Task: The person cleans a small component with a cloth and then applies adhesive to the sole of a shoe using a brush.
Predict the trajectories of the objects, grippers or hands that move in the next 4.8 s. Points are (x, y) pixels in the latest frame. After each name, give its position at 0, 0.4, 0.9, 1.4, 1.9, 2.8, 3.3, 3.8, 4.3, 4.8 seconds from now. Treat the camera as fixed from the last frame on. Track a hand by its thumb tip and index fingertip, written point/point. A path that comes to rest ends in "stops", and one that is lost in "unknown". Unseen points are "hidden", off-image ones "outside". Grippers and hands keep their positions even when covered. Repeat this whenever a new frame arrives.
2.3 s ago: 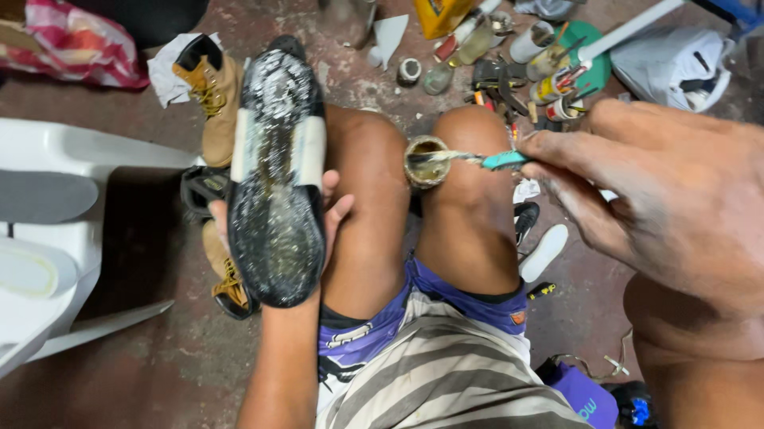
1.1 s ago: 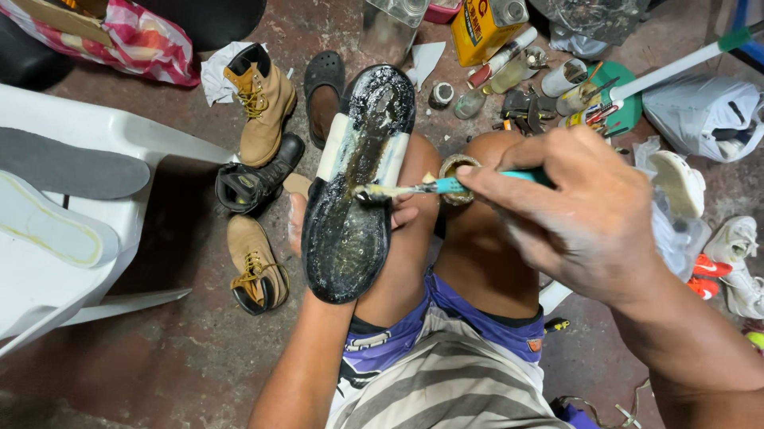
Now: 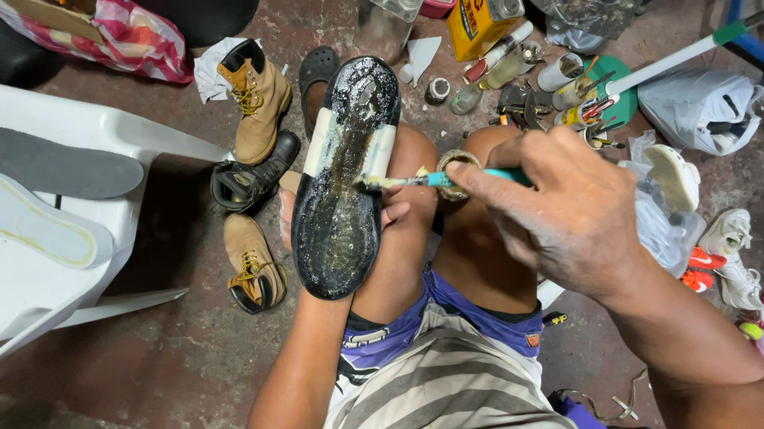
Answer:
black and white sneaker: (346, 178) (345, 182) (342, 177) (329, 163) (327, 175) (311, 208) (316, 206) (315, 201) (281, 172) (273, 174)
teal-handled toothbrush: (437, 180) (438, 184) (405, 231) (380, 262) (399, 224) (430, 145) (415, 142) (584, 93) (629, 137) (633, 133)
left hand: (275, 194)/(349, 149) (274, 198)/(350, 157) (277, 189)/(351, 147) (269, 169)/(328, 125) (269, 182)/(325, 137) (247, 215)/(320, 170) (249, 210)/(328, 172) (230, 201)/(326, 163) (196, 181)/(278, 135) (186, 167)/(291, 120)
right hand: (496, 204)/(459, 170) (499, 206)/(458, 175) (454, 235)/(419, 217) (421, 254)/(395, 245) (432, 235)/(416, 217) (466, 169)/(455, 142) (440, 176)/(429, 148) (568, 109)/(552, 140) (607, 166)/(575, 139) (596, 158)/(584, 135)

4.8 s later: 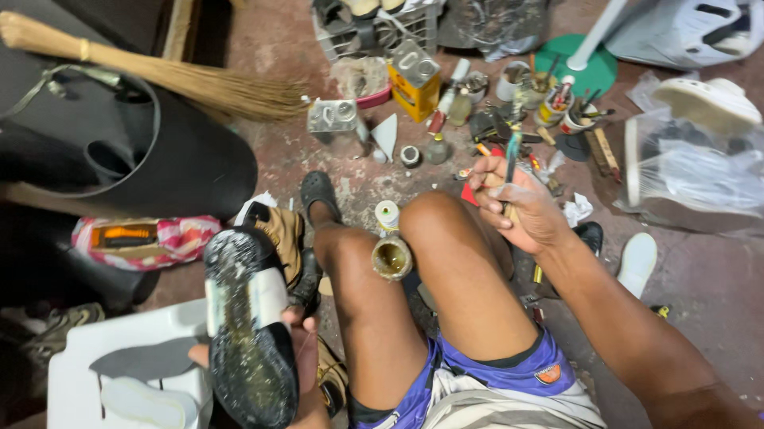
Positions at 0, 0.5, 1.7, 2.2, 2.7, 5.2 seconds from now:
black and white sneaker: (248, 328) (255, 329) (308, 348) (228, 185) hidden hidden
teal-handled toothbrush: (513, 148) (505, 145) (366, 177) (394, 23) hidden hidden
left hand: (188, 355)/(242, 286) (195, 354)/(239, 288) (254, 334)/(316, 307) (368, 290)/(375, 267) (411, 295)/(368, 236) (411, 277)/(391, 249)
right hand: (494, 184)/(480, 167) (481, 168)/(463, 171) (353, 188)/(358, 238) (335, 19)/(303, 47) unknown

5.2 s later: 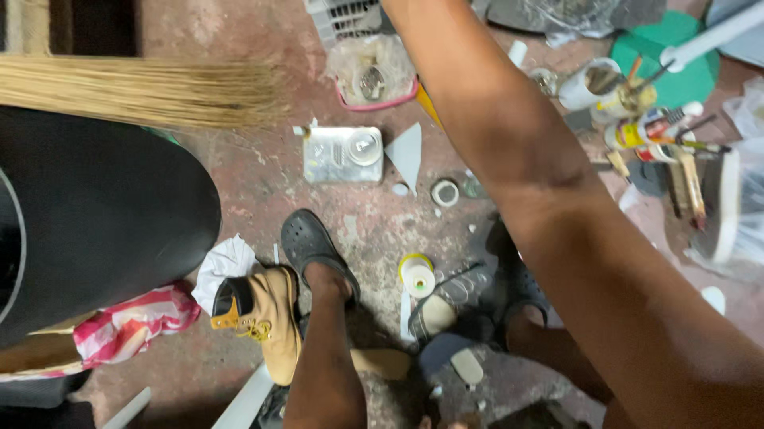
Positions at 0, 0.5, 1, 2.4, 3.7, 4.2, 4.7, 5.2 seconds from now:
teal-handled toothbrush: hidden hidden hidden (668, 239) (561, 150) (516, 141) (626, 176) (622, 189)
small open glue jar: hidden hidden (452, 324) hidden (473, 243) stops
left hand: (444, 399)/(418, 359) (427, 394)/(400, 356) (457, 341)/(437, 300) (471, 219)/(477, 201) (480, 216)/(451, 152) (474, 152)/(453, 144) (389, 3)/outside outside

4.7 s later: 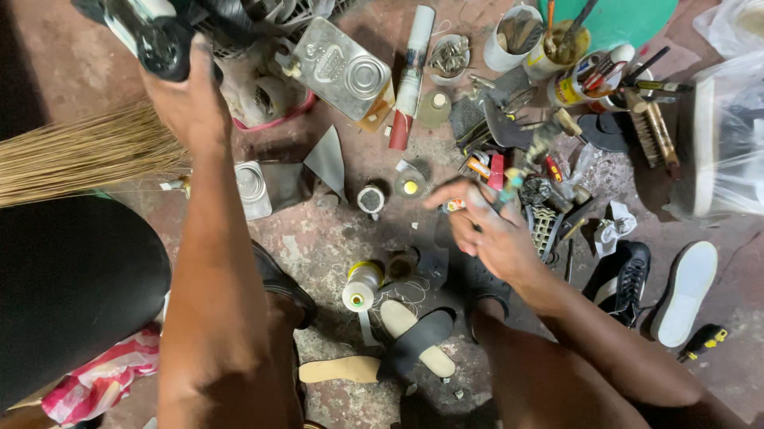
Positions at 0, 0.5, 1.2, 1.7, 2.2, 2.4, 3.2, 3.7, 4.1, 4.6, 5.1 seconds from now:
black and white sneaker: (153, 33) (234, 25) (245, 34) hidden hidden hidden hidden hidden outside stops
black and white sneaker: (622, 282) (622, 282) (622, 282) (622, 282) (622, 282) (622, 282) (622, 282) (609, 263) (633, 299) outside outside
teal-handled toothbrush: (516, 181) (535, 177) (551, 170) (548, 165) (563, 170) (576, 173) (658, 306) (596, 311) (690, 325) hidden outside
left hand: (199, 39)/(160, 36) outside/(199, 13) (216, 9)/(197, 22) (218, 16)/(228, 22) (223, 38)/(240, 57) (228, 129)/(238, 132) (404, 352)/(400, 340) outside outside outside outside
right hand: (472, 188)/(432, 210) (499, 181)/(470, 203) (512, 180)/(484, 200) (511, 179)/(485, 198) (524, 180)/(499, 195) (541, 190)/(514, 187) (626, 311)/(602, 309) (576, 313)/(579, 302) (666, 312)/(641, 303) unknown

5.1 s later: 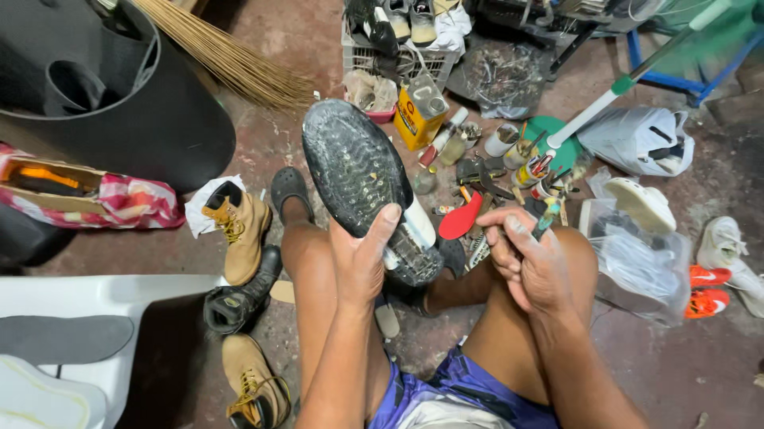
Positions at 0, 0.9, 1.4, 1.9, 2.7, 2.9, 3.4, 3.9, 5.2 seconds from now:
black and white sneaker: (370, 191) (402, 204) (401, 206) (408, 217) (402, 214) (390, 218) (193, 286) (248, 314) (270, 298)
teal-handled toothbrush: (547, 217) (477, 172) (465, 167) (476, 150) (461, 142) (448, 137) (414, 182) hidden (408, 226)
small open glue jar: hidden hidden hidden hidden hidden hidden hidden (411, 204) (410, 237)
left hand: (390, 209)/(376, 181) (381, 208)/(364, 189) (369, 198)/(366, 189) (358, 212)/(389, 202) (387, 219)/(397, 194) (391, 230)/(391, 204) (244, 293)/(250, 288) (214, 331)/(238, 317) (225, 314)/(262, 286)
right hand: (507, 222)/(483, 223) (416, 193)/(431, 169) (412, 195)/(428, 170) (434, 174)/(437, 166) (423, 173)/(421, 164) (434, 160)/(419, 158) (403, 189)/(411, 193) (409, 212)/(415, 194) (419, 261)/(408, 218)

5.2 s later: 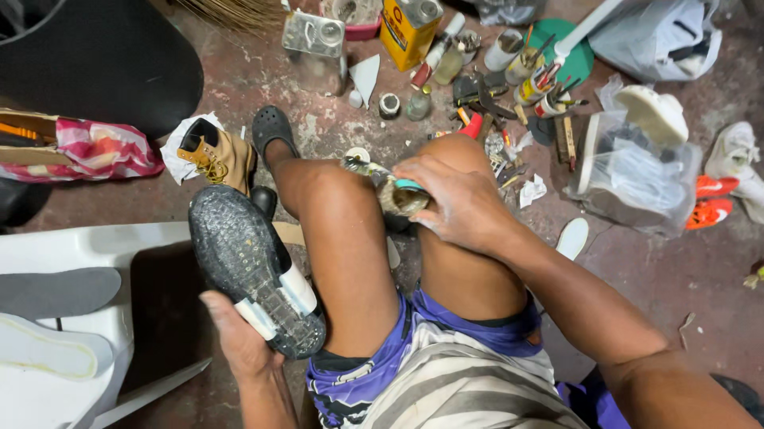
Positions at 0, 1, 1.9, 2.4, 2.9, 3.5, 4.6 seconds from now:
black and white sneaker: (257, 272) (270, 264) (242, 266) (236, 269) (241, 252) (305, 253) (285, 266)
teal-handled toothbrush: (400, 182) (438, 166) (420, 186) (409, 199) (436, 195) (619, 187) (452, 222)
left hand: (208, 296)/(247, 259) (199, 289)/(230, 251) (174, 314)/(227, 265) (176, 314)/(216, 267) (204, 285)/(229, 251) (244, 273)/(289, 235) (225, 293)/(266, 273)
right hand: (414, 220)/(399, 173) (431, 200)/(427, 154) (410, 215)/(416, 211) (441, 206)/(440, 199) (462, 197)/(445, 190) (618, 184)/(587, 185) (481, 221)/(467, 219)

